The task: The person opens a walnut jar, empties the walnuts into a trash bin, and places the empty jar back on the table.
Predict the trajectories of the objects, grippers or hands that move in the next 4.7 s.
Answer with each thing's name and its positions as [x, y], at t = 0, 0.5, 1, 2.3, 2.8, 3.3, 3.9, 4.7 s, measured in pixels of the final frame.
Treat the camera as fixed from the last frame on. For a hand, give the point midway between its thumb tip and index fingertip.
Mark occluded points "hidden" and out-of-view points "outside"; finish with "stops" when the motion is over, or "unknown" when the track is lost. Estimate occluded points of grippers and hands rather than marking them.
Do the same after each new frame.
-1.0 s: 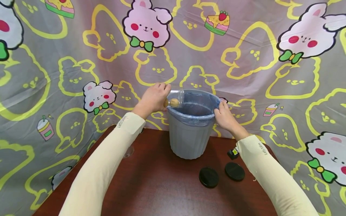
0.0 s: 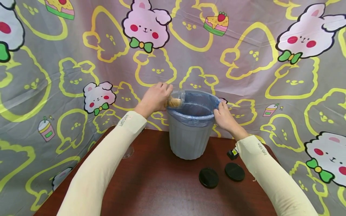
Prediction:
clear plastic jar: [174, 99] [176, 99] [176, 98] [177, 98] [177, 97] [179, 97] [187, 97] [179, 97]
left hand: [168, 99] [169, 97] [169, 94] [169, 94] [169, 89] [172, 87] [181, 88] [171, 89]

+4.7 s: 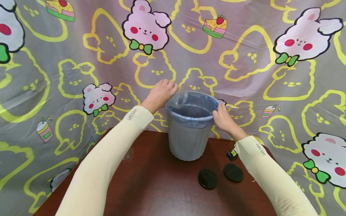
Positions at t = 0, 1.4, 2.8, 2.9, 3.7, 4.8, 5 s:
clear plastic jar: [178, 98] [187, 98] [168, 97] [167, 97] [157, 97] [145, 119] [145, 125]
left hand: [171, 90] [180, 92] [161, 97] [161, 98] [154, 100] [143, 123] [144, 128]

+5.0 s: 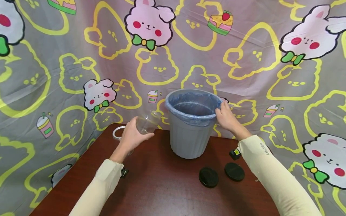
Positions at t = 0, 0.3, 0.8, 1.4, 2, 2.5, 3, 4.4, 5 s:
clear plastic jar: [148, 122] [148, 127] [152, 133] [155, 139] [156, 143] [157, 147] [158, 149] [157, 151] [154, 150]
left hand: [146, 126] [147, 131] [150, 136] [154, 142] [155, 146] [156, 150] [157, 152] [155, 155] [153, 155]

